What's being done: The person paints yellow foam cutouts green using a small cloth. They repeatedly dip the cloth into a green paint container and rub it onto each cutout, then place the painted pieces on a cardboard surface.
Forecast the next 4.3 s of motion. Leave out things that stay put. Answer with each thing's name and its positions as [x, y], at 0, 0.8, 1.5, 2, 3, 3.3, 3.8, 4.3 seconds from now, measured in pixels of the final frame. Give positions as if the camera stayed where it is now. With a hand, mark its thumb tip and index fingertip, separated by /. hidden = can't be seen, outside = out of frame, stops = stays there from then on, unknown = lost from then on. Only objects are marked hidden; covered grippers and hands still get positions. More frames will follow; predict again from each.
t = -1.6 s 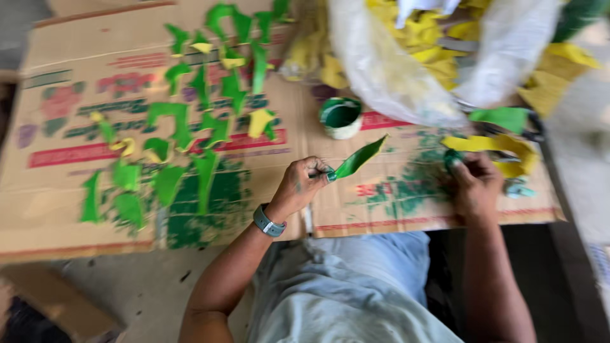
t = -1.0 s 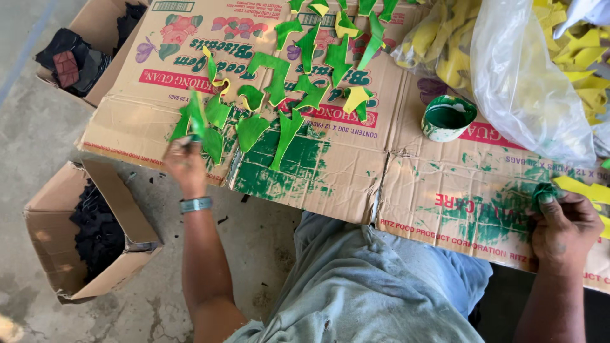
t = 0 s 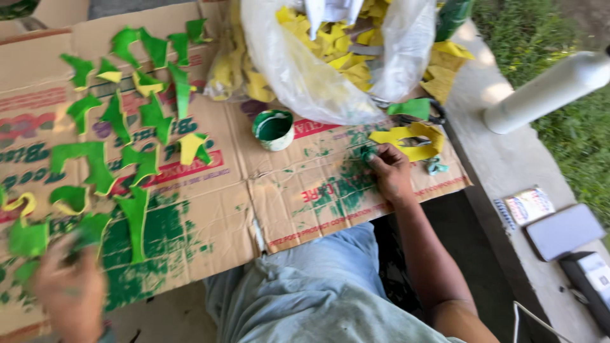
long curved foam cutout: hidden hidden hidden [366, 45] [393, 72] [363, 197] [363, 197] [376, 174]
green paint-soaked cloth: [368, 153] [393, 166] [382, 158] [391, 151] [390, 152] [368, 155] [313, 156] [291, 154]
pale blue stained rag: [436, 167] [436, 167] [436, 167] [436, 167] [436, 167] [436, 167] [444, 151] [452, 135]
yellow foam cutout with hole: [411, 140] [411, 140] [411, 140] [411, 140] [411, 140] [411, 140] [411, 140] [426, 128]
left hand: [89, 244]/[79, 240] [373, 122]/[381, 112] [356, 82]/[361, 74] [372, 20]/outside [399, 55]/[399, 39] [354, 177]/[355, 157] [312, 165]/[307, 152] [349, 205]/[357, 185]
right hand: [370, 156]/[372, 155] [396, 167]/[397, 161] [388, 157]/[387, 152] [397, 149]/[397, 146] [397, 150]/[395, 146] [377, 157]/[374, 149] [404, 162]/[411, 150] [452, 136]/[455, 123]

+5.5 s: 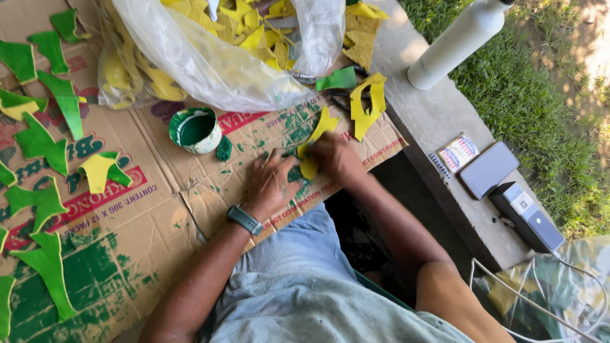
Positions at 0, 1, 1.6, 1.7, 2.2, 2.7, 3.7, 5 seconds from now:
long curved foam cutout: [315, 140] [316, 144] [311, 156] [311, 155] [320, 133] [318, 140] [305, 145] [308, 135]
pale blue stained rag: hidden [326, 157] hidden hidden hidden hidden [375, 131] [318, 105]
left hand: [302, 184]/[297, 162] [300, 174]/[301, 142] [301, 174]/[303, 146] [301, 173]/[303, 145] [300, 171]/[290, 133] [287, 170]/[298, 149] [287, 165]/[287, 146] [280, 182]/[286, 169]
right hand: [316, 150]/[311, 143] [329, 169]/[322, 165] [321, 124]/[320, 124] [320, 128]/[318, 125] [309, 153]/[306, 145] [312, 168]/[307, 159] [374, 134]/[376, 132] [239, 150]/[241, 136]

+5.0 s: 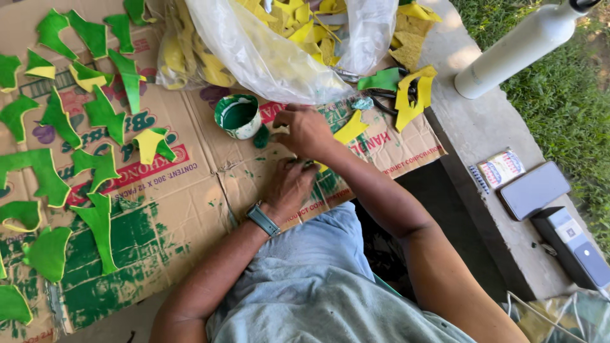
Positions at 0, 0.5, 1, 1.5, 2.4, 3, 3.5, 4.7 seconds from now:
long curved foam cutout: [345, 133] [326, 151] [327, 146] [327, 146] [325, 149] [317, 155] [313, 160] [322, 142]
green paint-soaked cloth: [261, 136] [302, 115] [321, 113] [337, 117] [349, 119] [338, 128] [308, 145] [312, 165]
left hand: [311, 177]/[318, 164] [313, 175]/[320, 163] [310, 164]/[311, 150] [352, 193]/[362, 182] [299, 174]/[306, 160] [299, 183]/[301, 155] [301, 180]/[292, 144] [300, 161]/[309, 152]
right hand: [276, 141]/[279, 128] [312, 114]/[305, 96] [329, 114]/[325, 107] [341, 121]/[341, 111] [351, 129]/[349, 112] [335, 143]/[331, 135] [308, 156]/[305, 146] [327, 177]/[318, 161]

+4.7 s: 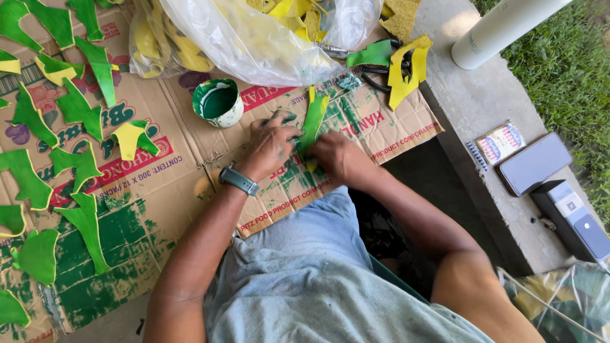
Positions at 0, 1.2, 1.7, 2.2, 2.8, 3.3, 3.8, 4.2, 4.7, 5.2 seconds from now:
long curved foam cutout: [313, 124] [321, 134] [315, 142] [316, 143] [315, 141] [320, 137] [325, 133] [317, 141] stops
green paint-soaked cloth: [303, 149] [327, 143] [333, 115] [331, 117] [338, 117] [343, 117] [345, 82] [332, 116] [330, 113] [324, 120]
left hand: [291, 145]/[299, 135] [294, 160]/[298, 118] [294, 169]/[300, 128] [295, 167]/[302, 133] [295, 167]/[303, 133] [293, 168]/[300, 134] [298, 168]/[302, 134] stops
right hand: [320, 160]/[310, 144] [329, 153]/[324, 141] [326, 134]/[322, 125] [343, 117]/[337, 107] [343, 110]/[338, 102] [343, 124]/[342, 115] [345, 92]/[346, 78] [339, 119]/[336, 102] [340, 124]/[337, 113] [326, 126]/[323, 117]

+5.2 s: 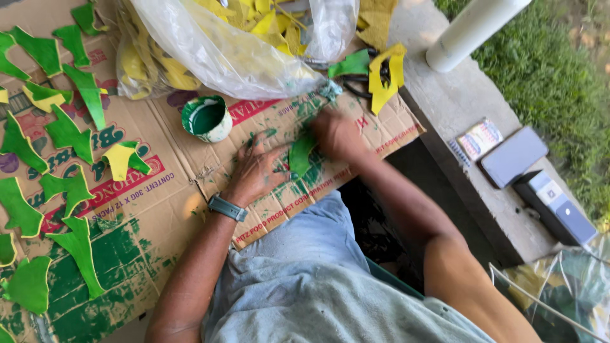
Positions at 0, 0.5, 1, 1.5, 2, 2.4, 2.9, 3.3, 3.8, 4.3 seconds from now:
long curved foam cutout: [302, 151] [304, 147] [317, 126] [301, 153] [312, 134] [313, 132] [312, 135] [302, 151] [303, 148] [299, 151]
green paint-soaked cloth: [310, 129] [299, 145] [288, 162] [298, 146] [290, 170] [294, 154] [302, 172] [300, 140] [309, 119] [299, 125]
left hand: [291, 179]/[288, 146] [291, 175]/[282, 135] [287, 175]/[273, 130] [279, 168]/[286, 145] [273, 165]/[286, 145] [271, 164]/[285, 146] [286, 178]/[277, 128] stops
right hand: [313, 134]/[309, 126] [321, 135]/[315, 128] [293, 155]/[290, 150] [303, 150]/[298, 142] [300, 177]/[292, 170] [302, 173]/[293, 164] [306, 176]/[298, 169] [303, 143]/[297, 135] [310, 130]/[304, 125] [298, 137]/[294, 132]

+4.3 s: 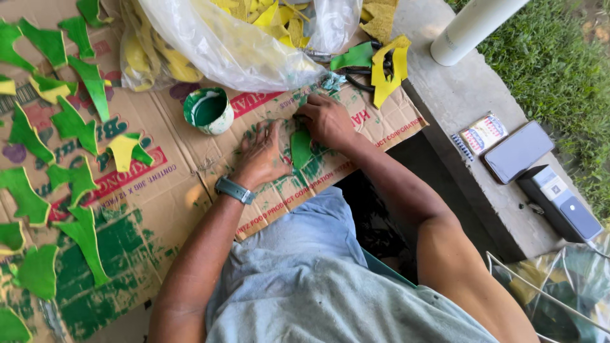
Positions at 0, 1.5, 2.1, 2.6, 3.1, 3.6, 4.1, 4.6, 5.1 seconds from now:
long curved foam cutout: [301, 145] [306, 137] [317, 116] [311, 132] [310, 132] [316, 116] [244, 142] outside [72, 157]
green paint-soaked cloth: [301, 118] hidden [294, 153] [318, 170] [325, 96] [355, 92] [351, 89] [309, 111] [295, 121]
left hand: [291, 170]/[278, 120] [291, 170]/[279, 118] [292, 171]/[285, 128] [293, 180]/[282, 123] [294, 170]/[283, 124] [314, 145]/[302, 128] [244, 169]/[226, 152] [28, 263]/[2, 273] [88, 184]/[61, 184]
right hand: [301, 131]/[296, 125] [318, 130]/[312, 121] [299, 153]/[291, 146] [326, 172]/[319, 165] [328, 98]/[324, 92] [360, 101]/[361, 91] [353, 91]/[356, 86] [313, 115]/[312, 108] [298, 124]/[297, 116]

